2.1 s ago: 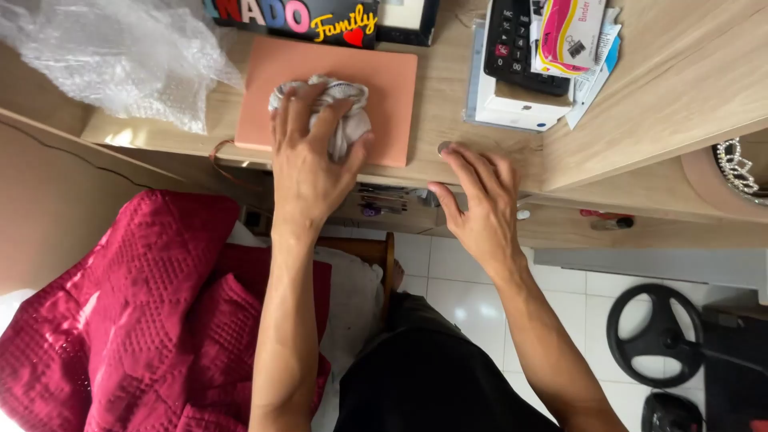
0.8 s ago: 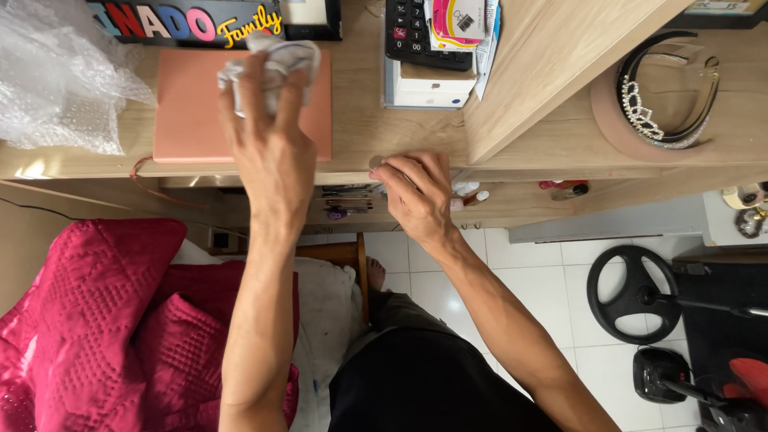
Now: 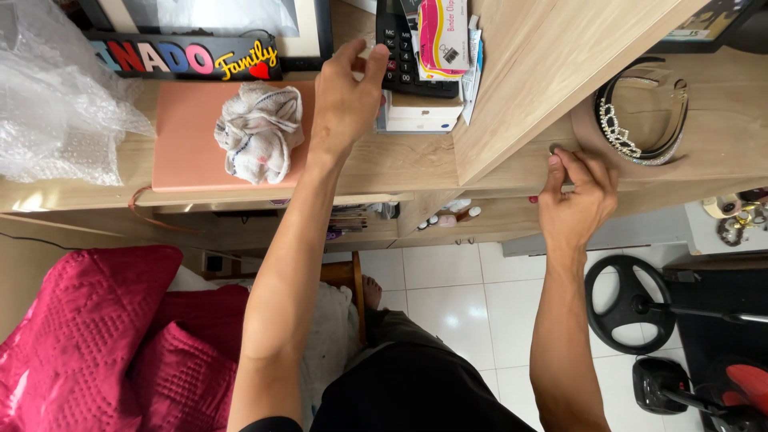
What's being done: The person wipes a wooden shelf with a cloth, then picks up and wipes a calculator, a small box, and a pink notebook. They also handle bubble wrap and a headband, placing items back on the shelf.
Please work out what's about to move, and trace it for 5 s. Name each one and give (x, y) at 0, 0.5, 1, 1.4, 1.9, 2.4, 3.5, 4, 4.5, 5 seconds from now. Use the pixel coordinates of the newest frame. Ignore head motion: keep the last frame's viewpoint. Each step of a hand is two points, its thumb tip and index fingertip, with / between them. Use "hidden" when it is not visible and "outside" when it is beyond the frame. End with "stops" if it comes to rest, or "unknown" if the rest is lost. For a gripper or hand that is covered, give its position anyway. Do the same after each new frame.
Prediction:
black calculator: (406, 48) (396, 48) (352, 123) (345, 139) (339, 162) (333, 175) (353, 155) (352, 194) (477, 264) (607, 127)
pink and white binder clip box: (443, 35) (443, 35) (403, 124) (410, 137) (404, 156) (407, 185) (450, 128) (458, 157) (594, 238) outside
banded stack of business cards: (414, 30) (414, 30) (356, 91) (361, 114) (361, 152) (367, 190) (402, 171) (404, 201) (543, 273) (711, 192)
single black business card: hidden hidden (363, 65) (352, 89) (340, 113) (329, 171) (361, 165) (354, 197) (478, 262) (613, 120)
left hand: (381, 46)/(365, 41) (368, 55)/(380, 69) (336, 165)/(340, 151) (321, 178)/(327, 160) (332, 190)/(318, 155) (314, 169)/(319, 159) (336, 176)/(324, 148) (329, 209)/(318, 178) (458, 278)/(447, 250) (594, 125)/(578, 107)
right hand: (557, 159)/(556, 147) (457, 172)/(469, 152) (368, 146)/(415, 90) (377, 152)/(406, 114) (374, 178)/(402, 123) (382, 211)/(397, 146) (420, 136)/(454, 98) (427, 170)/(460, 124) (591, 253)/(607, 209) outside

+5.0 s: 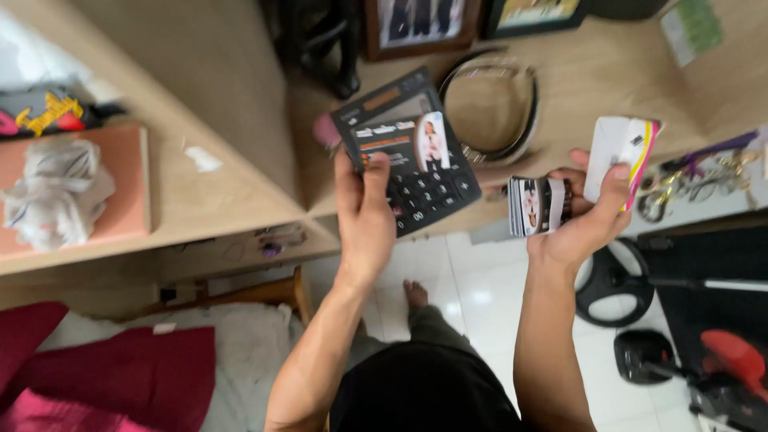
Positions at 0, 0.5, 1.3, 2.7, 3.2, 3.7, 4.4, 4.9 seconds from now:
black calculator: (406, 152) (503, 98) (432, 131) (441, 133) stops
pink and white binder clip box: (622, 160) (733, 95) (618, 86) (569, 82) (595, 67) (569, 96) (610, 116) (600, 113)
banded stack of business cards: (539, 205) (630, 147) (541, 154) (513, 141) (517, 138) (501, 152) (525, 111) (518, 116)
single black business card: (403, 146) (501, 91) (432, 124) (489, 149) (505, 140) hidden hidden hidden
left hand: (374, 157)/(372, 135) (484, 100)/(469, 85) (420, 128)/(374, 99) (478, 152)/(465, 134) (497, 146)/(468, 116) (517, 153)/(465, 120) (525, 119)/(543, 73) (535, 115)/(538, 61)
right hand: (622, 171)/(588, 158) (725, 102)/(690, 107) (602, 95)/(610, 68) (556, 92)/(566, 64) (601, 81)/(545, 84) (561, 111)/(555, 79) (580, 134)/(624, 95) (551, 144)/(600, 126)

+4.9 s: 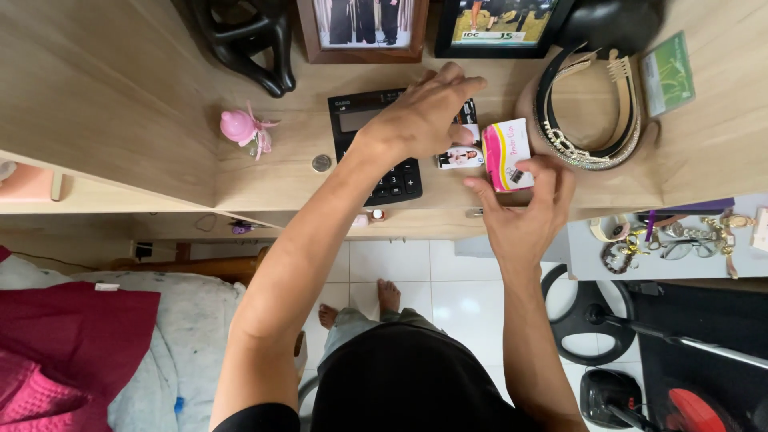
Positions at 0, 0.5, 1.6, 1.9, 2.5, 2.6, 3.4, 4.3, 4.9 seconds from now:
white cleaning cloth: outside outside outside outside (218, 248) (228, 247) (343, 268) (287, 245) (282, 227)
black calculator: (373, 145) (373, 145) (378, 141) (367, 152) (305, 237) (313, 247) (329, 276) (327, 244) (373, 234)
pink and white binder clip box: (509, 155) (504, 142) (492, 139) stops
banded stack of business cards: (461, 137) (459, 140) (432, 131) stops
left hand: (470, 141)/(484, 83) (442, 172)/(467, 87) outside outside (249, 257)/(234, 204) (254, 255)/(239, 192) (326, 289)/(342, 266) (259, 270)/(284, 248) (270, 270)/(286, 237)
right hand: (466, 177)/(519, 168) (485, 177)/(521, 154) (313, 199)/(393, 157) (321, 207)/(381, 178) (265, 334)/(372, 279) (309, 360)/(377, 233) (405, 278)/(355, 214) (378, 251)/(319, 173) (440, 253)/(392, 165)

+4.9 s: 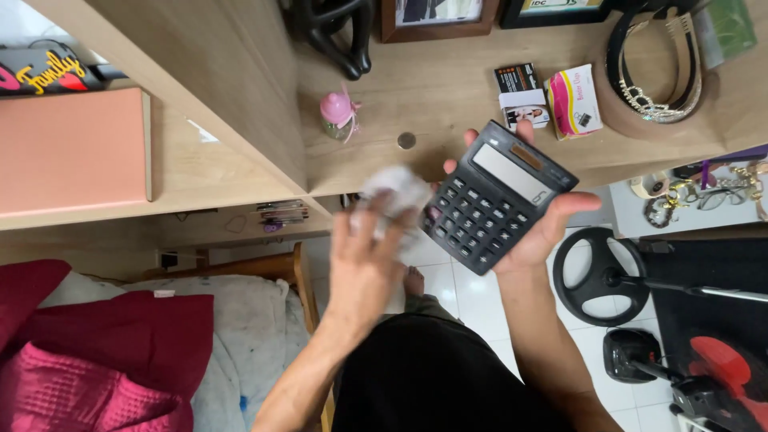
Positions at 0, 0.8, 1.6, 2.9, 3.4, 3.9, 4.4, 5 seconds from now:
white cleaning cloth: (394, 204) (457, 267) (308, 275) (22, 165) stops
black calculator: (497, 198) (499, 215) (459, 106) (316, 139) stops
brown cardboard sheet: hidden hidden hidden (179, 65) (29, 30) (123, 40) (154, 58) (185, 53)
left hand: (382, 248)/(408, 211) (449, 287)/(466, 240) (298, 271)/(305, 244) (225, 119)/(218, 111) (81, 45)/(63, 32) (180, 64)/(187, 73) (217, 119)/(224, 88) (238, 65)/(252, 26)
right hand: (592, 202)/(522, 127) (520, 177)/(494, 175) (458, 68)/(493, 41) (309, 221)/(308, 217) (207, 196)/(203, 181) (209, 214)/(208, 186) (206, 191)/(208, 143) (201, 151)/(212, 111)

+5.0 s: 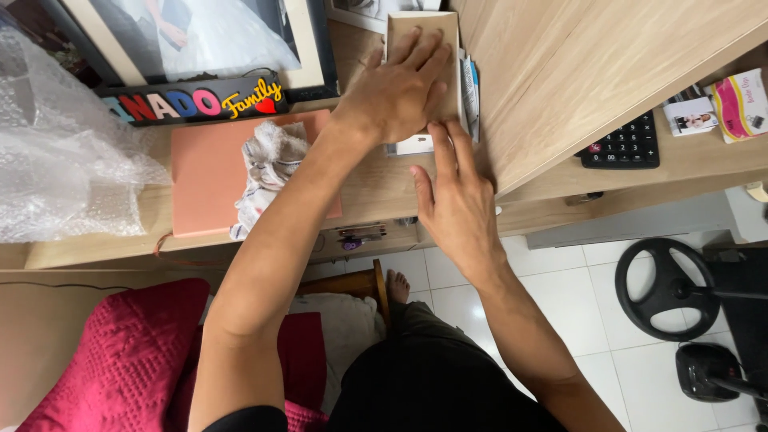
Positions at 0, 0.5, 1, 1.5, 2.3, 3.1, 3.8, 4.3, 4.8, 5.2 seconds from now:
blue and white Dr. Jart sachet: (473, 96) (473, 96) (473, 106) (474, 110) (437, 176) (429, 176) (458, 174) (520, 213) (461, 206) (431, 217)
white printed sachet: (467, 89) (467, 89) (467, 89) (467, 89) (467, 89) (467, 89) (476, 128) (483, 156) (420, 207) (415, 200)
left hand: (442, 83)/(446, 48) (448, 81)/(445, 40) (479, 81)/(464, 83) (457, 80)/(444, 80) (409, 133)/(414, 141) (457, 108)/(458, 105) (488, 136)/(492, 133) (485, 190)/(487, 170) (424, 229)/(416, 225) (424, 247)/(411, 234)
right hand: (413, 164)/(433, 125) (411, 175)/(440, 123) (422, 210)/(446, 163) (428, 217)/(449, 172) (453, 224)/(465, 174) (442, 209)/(447, 189) (461, 209)/(467, 191) (504, 242)/(515, 225) (458, 226)/(458, 214) (436, 225)/(431, 220)

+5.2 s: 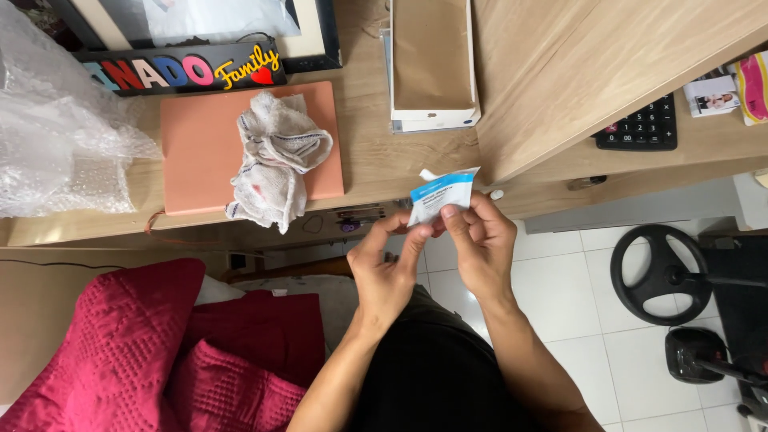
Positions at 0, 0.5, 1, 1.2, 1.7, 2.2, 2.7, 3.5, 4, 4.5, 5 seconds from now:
white open phone box: (433, 56) (433, 56) (435, 51) (436, 50) (399, 71) (395, 75) (338, 52) (402, 74) (396, 79) (398, 86) (415, 95)
brown cardboard sheet: (432, 53) (432, 53) (435, 47) (436, 48) (400, 68) (397, 72) (340, 49) (403, 72) (397, 78) (396, 84) (414, 95)
blue and white Dr. Jart sachet: (442, 197) (473, 176) (498, 214) (493, 216) (505, 200) (509, 199) (505, 199) (478, 117) (459, 95) (465, 92) (483, 108)
white printed sachet: (425, 179) (504, 181) (516, 200) (504, 197) (538, 202) (542, 199) (534, 193) (503, 105) (488, 93) (474, 82) (495, 99)
left hand: (432, 229)/(419, 214) (410, 147)/(395, 115) (478, 126)/(448, 67) (476, 122)/(450, 75) (438, 147)/(412, 101) (438, 141)/(402, 108) (406, 112)/(347, 88) (455, 145)/(409, 108) (447, 148)/(398, 113) (421, 149)/(349, 99) (433, 169)/(368, 108)
right hand: (445, 206)/(440, 201) (481, 197)/(483, 192) (501, 231)/(509, 230) (496, 231)/(503, 232) (511, 219)/(518, 211) (514, 219)/(520, 211) (511, 219)/(513, 223) (494, 149)/(504, 130) (478, 129)/(486, 94) (469, 136)/(481, 96) (481, 154)/(495, 119)

